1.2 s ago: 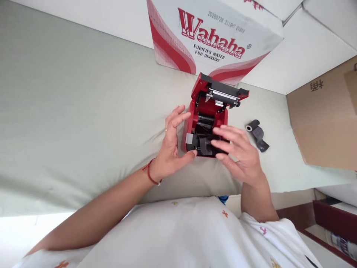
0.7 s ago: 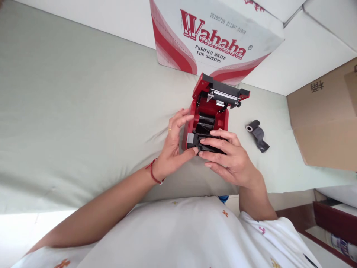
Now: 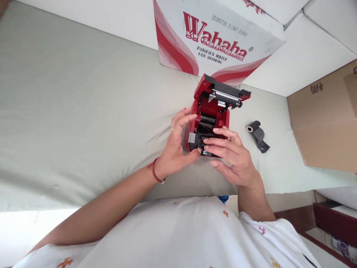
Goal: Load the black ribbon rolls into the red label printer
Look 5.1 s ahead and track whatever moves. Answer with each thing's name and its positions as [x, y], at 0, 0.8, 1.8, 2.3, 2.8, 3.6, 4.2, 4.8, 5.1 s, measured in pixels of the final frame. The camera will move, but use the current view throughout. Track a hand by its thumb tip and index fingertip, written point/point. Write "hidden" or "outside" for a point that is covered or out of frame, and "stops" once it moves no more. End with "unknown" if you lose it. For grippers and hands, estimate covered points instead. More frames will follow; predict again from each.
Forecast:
black ribbon roll: [208, 123] [207, 123] [207, 124] [207, 124] [209, 133] [211, 148] [211, 148] [207, 148] [208, 147]
left hand: [201, 149]/[196, 117] [202, 150]/[197, 117] [203, 151]/[185, 114] [205, 144]/[192, 113] unknown
right hand: [209, 164]/[202, 151] [217, 168]/[205, 143] [254, 107]/[245, 87] [248, 109]/[242, 90] [248, 115]/[245, 98] [237, 137]/[226, 135] [235, 134]/[225, 136] [212, 164]/[204, 157] [211, 164]/[203, 157]

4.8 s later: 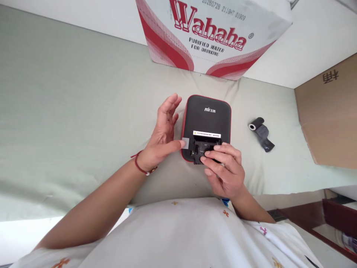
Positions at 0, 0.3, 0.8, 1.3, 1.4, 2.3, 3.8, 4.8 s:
red and black label printer: [207, 129] [207, 127] [207, 123] stops
black ribbon roll: [204, 151] [205, 149] [203, 126] [207, 129] [242, 126] [248, 108] stops
black ribbon roll: [257, 124] [257, 124] [257, 124] [257, 124] [257, 124] [257, 127] [221, 142] [208, 123]
left hand: [186, 149]/[175, 96] [185, 147]/[174, 99] [185, 148]/[185, 107] [186, 146]/[186, 107] [186, 146]/[186, 108] [185, 143]/[186, 109] stops
right hand: [209, 169]/[200, 162] [208, 169]/[199, 162] [210, 145]/[206, 133] [265, 132]/[252, 136] [331, 134]/[303, 143] [250, 127]/[251, 120] [215, 154]/[217, 133] [207, 119]/[200, 112]

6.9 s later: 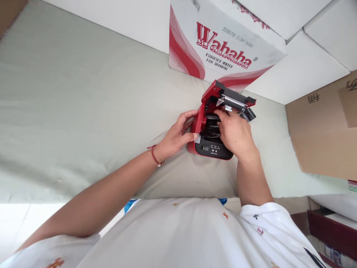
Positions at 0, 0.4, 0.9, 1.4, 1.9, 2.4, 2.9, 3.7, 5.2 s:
black ribbon roll: [213, 123] [213, 124] [219, 121] [222, 120] [218, 121] [213, 129] [219, 141] [222, 142] [219, 116]
left hand: [198, 138]/[199, 113] [198, 137]/[199, 113] [194, 137]/[199, 120] [209, 159]/[233, 150] [208, 158]/[226, 156] [211, 157]/[226, 159] [211, 157]/[224, 160] [194, 137]/[198, 120] [199, 140]/[197, 112]
right hand: [223, 123]/[212, 112] [218, 120]/[212, 121] [219, 156]/[210, 152] [225, 165]/[221, 149] [268, 119]/[271, 96] [250, 120]/[232, 111] [224, 143]/[216, 134] [225, 160]/[216, 154] [222, 131]/[216, 134]

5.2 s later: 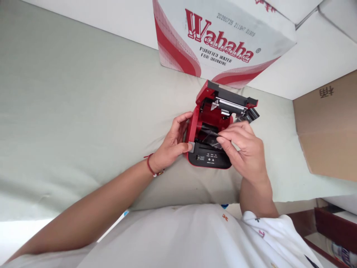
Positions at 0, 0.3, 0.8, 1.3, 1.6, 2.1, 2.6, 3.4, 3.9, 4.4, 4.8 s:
black ribbon roll: [252, 115] [252, 115] [252, 115] [247, 116] [270, 152] [218, 129] [210, 128] [212, 130] [210, 129] [211, 155] [210, 155]
black ribbon roll: [209, 132] hidden [267, 154] [271, 153] stops
left hand: [195, 148]/[193, 115] [194, 148]/[193, 115] [194, 148]/[193, 116] [194, 147]/[193, 115] [193, 148]/[193, 116] [194, 147]/[194, 115] [194, 147]/[194, 116] [202, 159]/[196, 120] [202, 162]/[188, 114] [200, 161]/[201, 125] [200, 163]/[202, 130]
right hand: [219, 139]/[213, 142] [298, 143]/[284, 144] [265, 145]/[263, 146] [249, 114]/[250, 113] [271, 153]/[262, 145] [219, 132]/[216, 121] [215, 125]/[208, 119] [222, 170]/[212, 162] [246, 118]/[239, 95] [227, 149]/[216, 140] [224, 148]/[215, 142]

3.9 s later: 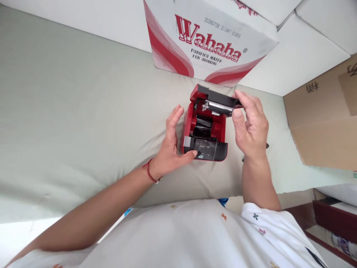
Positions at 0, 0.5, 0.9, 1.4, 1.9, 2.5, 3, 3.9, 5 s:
black ribbon roll: [204, 124] [206, 149] [205, 149] [204, 149] [205, 124] [204, 126] [245, 138] [250, 119] [250, 119]
black ribbon roll: [267, 146] [267, 146] [267, 146] [267, 146] [267, 146] [267, 146] [267, 146] [259, 141] [204, 120]
left hand: [197, 156]/[182, 111] [196, 155]/[194, 120] [196, 157]/[196, 125] [187, 146]/[179, 104] [187, 147]/[179, 105] [188, 143]/[187, 110] stops
right hand: [234, 111]/[228, 91] [220, 142]/[210, 135] [218, 141]/[209, 136] [208, 169]/[198, 159] [209, 169]/[201, 162] [213, 137]/[209, 140] [283, 118]/[280, 124] [254, 142]/[254, 138] [206, 123]/[200, 112]

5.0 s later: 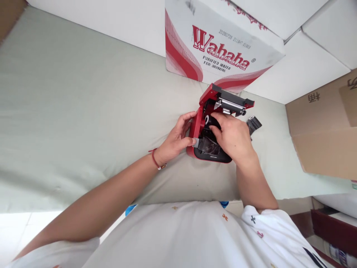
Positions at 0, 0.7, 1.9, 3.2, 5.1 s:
black ribbon roll: [213, 123] [213, 125] [214, 150] [213, 150] [253, 148]
left hand: [197, 144]/[197, 114] [197, 143]/[197, 118] [213, 159]/[225, 161] [199, 145]/[198, 100] [199, 143]/[200, 107]
right hand: [213, 125]/[207, 115] [225, 157]/[220, 154] [229, 146]/[221, 137] [227, 165]/[219, 153] [295, 144]/[288, 149]

